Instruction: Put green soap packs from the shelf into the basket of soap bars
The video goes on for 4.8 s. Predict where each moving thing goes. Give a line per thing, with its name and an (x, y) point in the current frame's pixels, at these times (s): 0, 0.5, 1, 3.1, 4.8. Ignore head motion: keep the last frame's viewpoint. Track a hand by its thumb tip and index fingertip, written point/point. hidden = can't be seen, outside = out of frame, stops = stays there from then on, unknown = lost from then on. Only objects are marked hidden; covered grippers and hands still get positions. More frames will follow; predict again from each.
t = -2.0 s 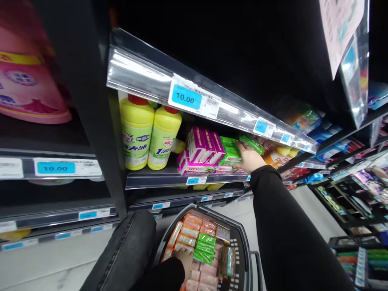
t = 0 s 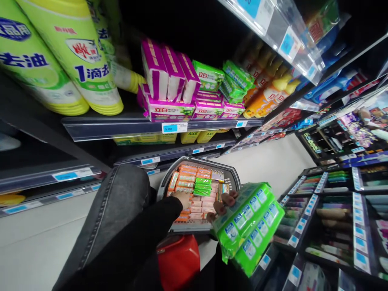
bunch of green soap packs: hidden (232, 198) (201, 201) stops
bunch of green soap packs: (238, 76) (238, 76) (238, 76) (231, 88) hidden
left hand: (188, 205)/(188, 198) (189, 205)/(188, 197) (184, 206)/(183, 195) (190, 206)/(191, 196) (208, 191)/(214, 189)

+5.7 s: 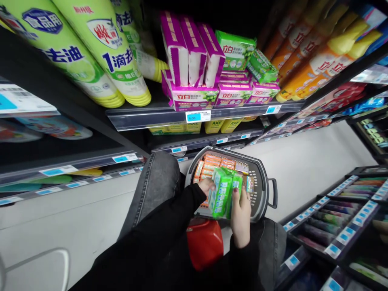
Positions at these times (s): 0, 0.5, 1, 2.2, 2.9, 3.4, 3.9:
bunch of green soap packs: (226, 192) (232, 196) (222, 201) (224, 202) (223, 205) stops
left hand: (218, 188)/(229, 187) (219, 194)/(216, 180) (215, 195)/(211, 185) stops
right hand: (232, 190)/(232, 184) (234, 208)/(238, 191) (230, 208)/(225, 194) (228, 210)/(227, 198) (229, 201)/(234, 205) (224, 203)/(226, 204) (218, 206)/(225, 202)

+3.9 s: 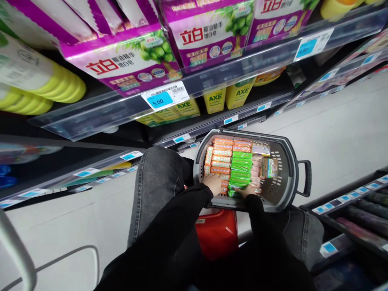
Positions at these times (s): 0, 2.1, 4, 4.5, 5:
green soap pack: outside outside (262, 157) (265, 155) (258, 159)
right hand: (234, 190)/(243, 185) (251, 174)/(251, 173) (263, 162)/(264, 155) (268, 162)/(271, 157) (271, 166)/(267, 159)

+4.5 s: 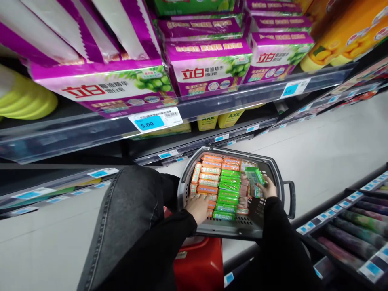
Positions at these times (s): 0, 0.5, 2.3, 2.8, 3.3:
green soap pack: (255, 175) (248, 180) (245, 177) stops
left hand: (210, 211)/(209, 195) (208, 212)/(209, 196) (249, 177)/(243, 177) (247, 174)/(244, 177) (250, 177)/(247, 171)

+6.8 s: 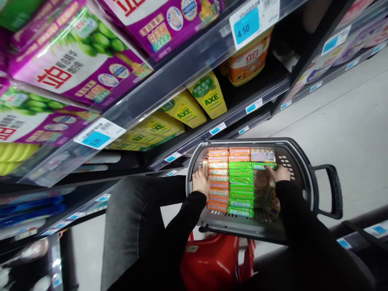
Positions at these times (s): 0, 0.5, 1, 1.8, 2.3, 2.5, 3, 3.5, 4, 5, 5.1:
tan and teal soap pack: (272, 188) (271, 190) (270, 193) (274, 180) (275, 180) (274, 179) (274, 179) (276, 178) (282, 182) (279, 178) (278, 178)
left hand: (207, 176)/(201, 168) (240, 173)/(242, 163) (265, 168)/(272, 166) (263, 168)/(276, 165) (263, 168)/(275, 166) (264, 167)/(276, 166) (263, 167)/(276, 166) (265, 168)/(275, 167) (281, 172)/(278, 170) (271, 169)/(275, 167) (267, 167)/(276, 165)
right hand: (266, 167)/(274, 170) (265, 167)/(272, 169) (269, 180)/(279, 183) (274, 178)/(291, 172) (274, 174)/(286, 169) (273, 174)/(282, 169) (273, 175)/(281, 170) (275, 178)/(288, 170) (275, 189)/(290, 185) (273, 186)/(288, 183) (273, 185)/(288, 182)

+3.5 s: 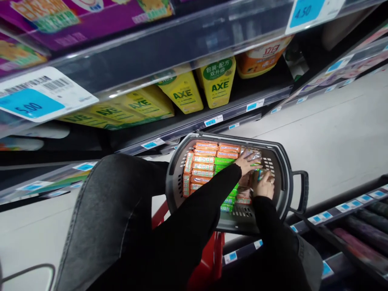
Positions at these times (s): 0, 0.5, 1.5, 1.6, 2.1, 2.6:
left hand: (250, 167)/(259, 167) (264, 172)/(261, 170) (255, 169)/(259, 166) (253, 167)/(260, 165) stops
right hand: (259, 177)/(270, 171) (256, 187)/(268, 184) (254, 184)/(267, 182) (255, 183)/(267, 181) (258, 182)/(270, 185) (258, 183)/(272, 182)

